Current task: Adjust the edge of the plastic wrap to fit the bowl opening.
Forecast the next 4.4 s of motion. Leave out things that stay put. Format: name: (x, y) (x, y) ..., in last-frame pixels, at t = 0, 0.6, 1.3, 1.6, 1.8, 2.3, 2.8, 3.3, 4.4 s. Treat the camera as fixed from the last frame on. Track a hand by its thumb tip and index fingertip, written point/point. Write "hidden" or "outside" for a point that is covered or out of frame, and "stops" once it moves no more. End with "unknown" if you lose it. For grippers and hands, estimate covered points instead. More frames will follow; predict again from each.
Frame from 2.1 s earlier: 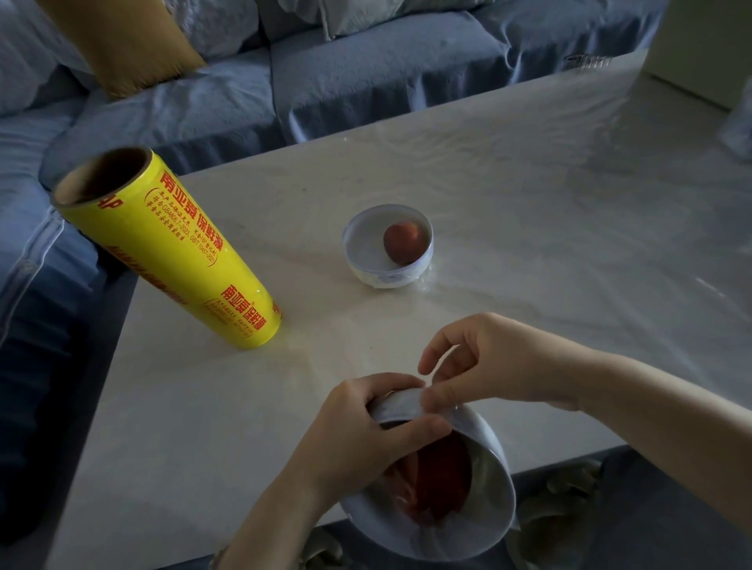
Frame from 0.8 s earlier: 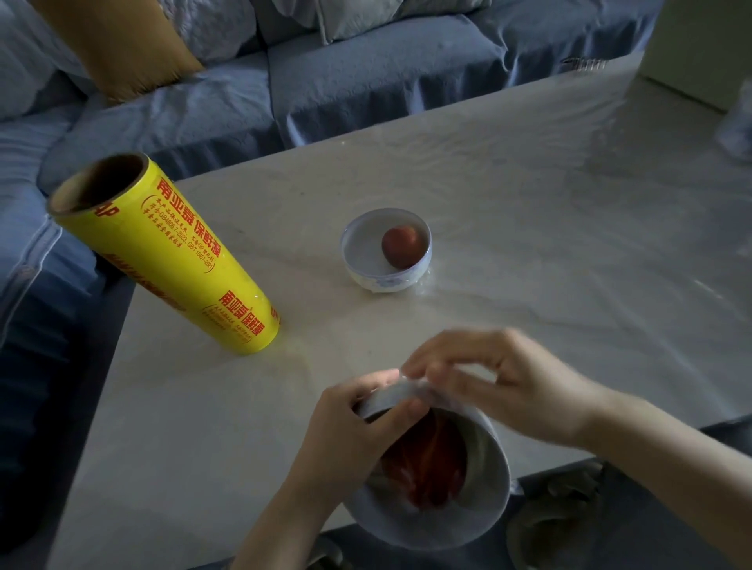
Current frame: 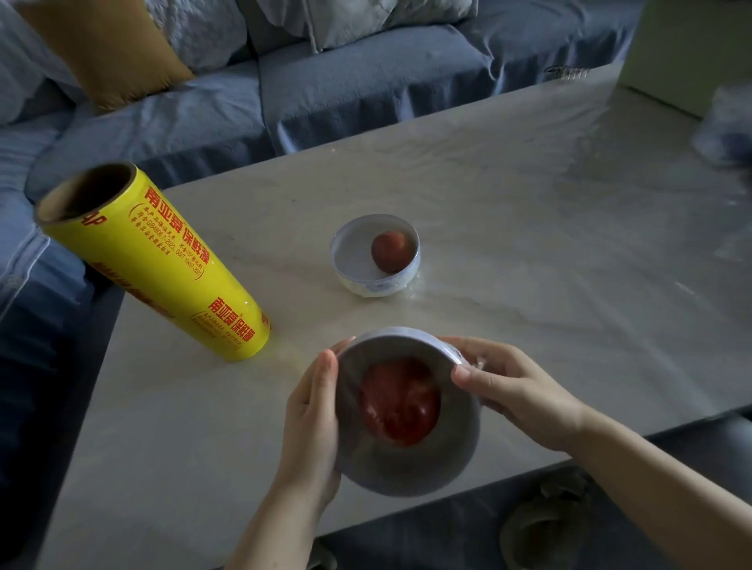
plastic-wrapped bowl with a large red fruit: (407, 411) (409, 427) (398, 433) (395, 446) (398, 455) (405, 433) (399, 415) (401, 422) (401, 433)
left hand: (334, 348)/(368, 344) (391, 335)/(397, 359) (361, 367)/(372, 360) (373, 364)/(372, 379) (373, 391)/(384, 377) (370, 377)/(379, 349) (361, 347)/(381, 355) (364, 344)/(377, 360) (379, 367)/(373, 359)
right hand: (449, 375)/(411, 353) (409, 355)/(408, 350) (414, 319)/(426, 344) (401, 345)/(433, 389) (405, 350)/(439, 378) (382, 336)/(389, 352) (437, 297)/(431, 300) (393, 347)/(385, 372) (408, 354)/(417, 368)

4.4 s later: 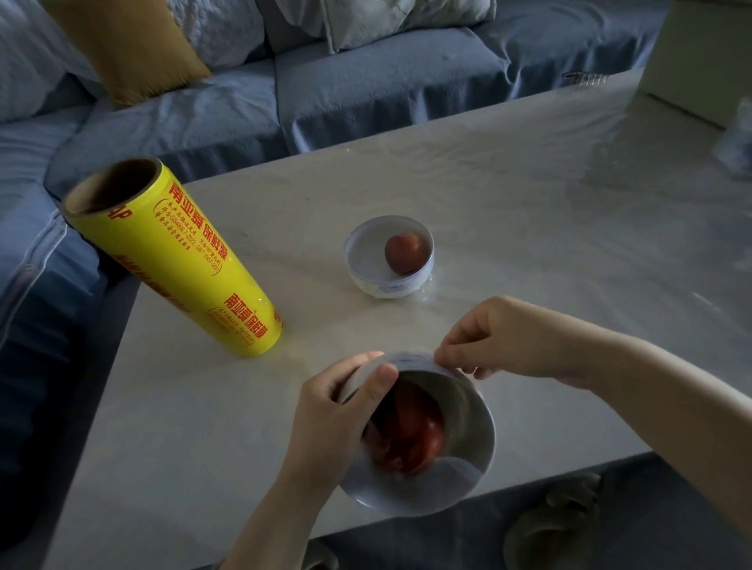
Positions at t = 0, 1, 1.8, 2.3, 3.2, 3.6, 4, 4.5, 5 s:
plastic-wrapped bowl with a large red fruit: (415, 435) (426, 465) (434, 461) (420, 439) (425, 429) (423, 443) (420, 461) (428, 474) (428, 461)
left hand: (395, 368)/(388, 360) (406, 397)/(404, 376) (402, 394)/(414, 373) (379, 374)/(390, 356) (389, 341)/(406, 353) (392, 352)/(403, 388) (392, 382)/(410, 372) (406, 397)/(420, 380) (398, 387)/(412, 364)
right hand: (424, 357)/(432, 370) (423, 349)/(446, 373) (414, 374)/(417, 383) (405, 386)/(385, 348) (464, 395)/(437, 361) (424, 344)/(424, 360) (428, 361)/(430, 381) (415, 373)/(444, 400) (401, 331)/(422, 351)

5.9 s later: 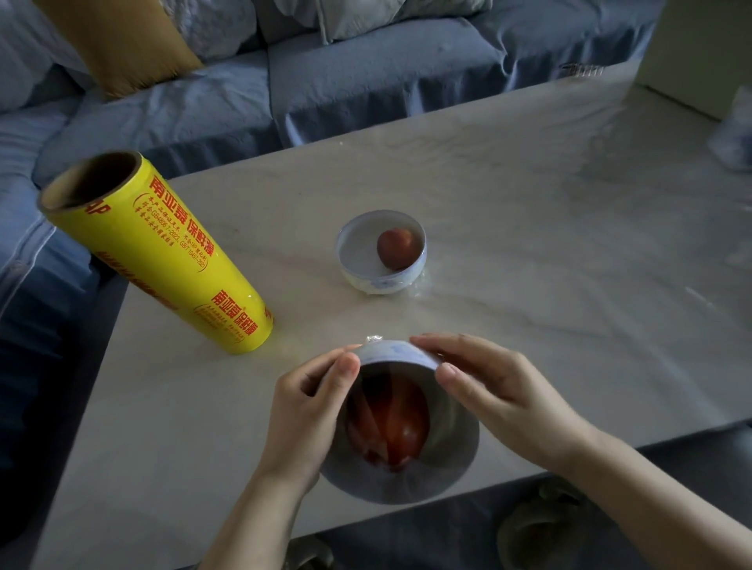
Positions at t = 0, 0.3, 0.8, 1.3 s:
plastic-wrapped bowl with a large red fruit: (398, 423) (393, 431) (402, 454) (422, 409)
left hand: (357, 356)/(374, 351) (355, 355)/(374, 360) (377, 375)/(379, 374) (405, 314)/(412, 346)
right hand: (428, 369)/(403, 346) (409, 357)/(391, 361) (371, 393)/(356, 370) (457, 354)/(454, 388)

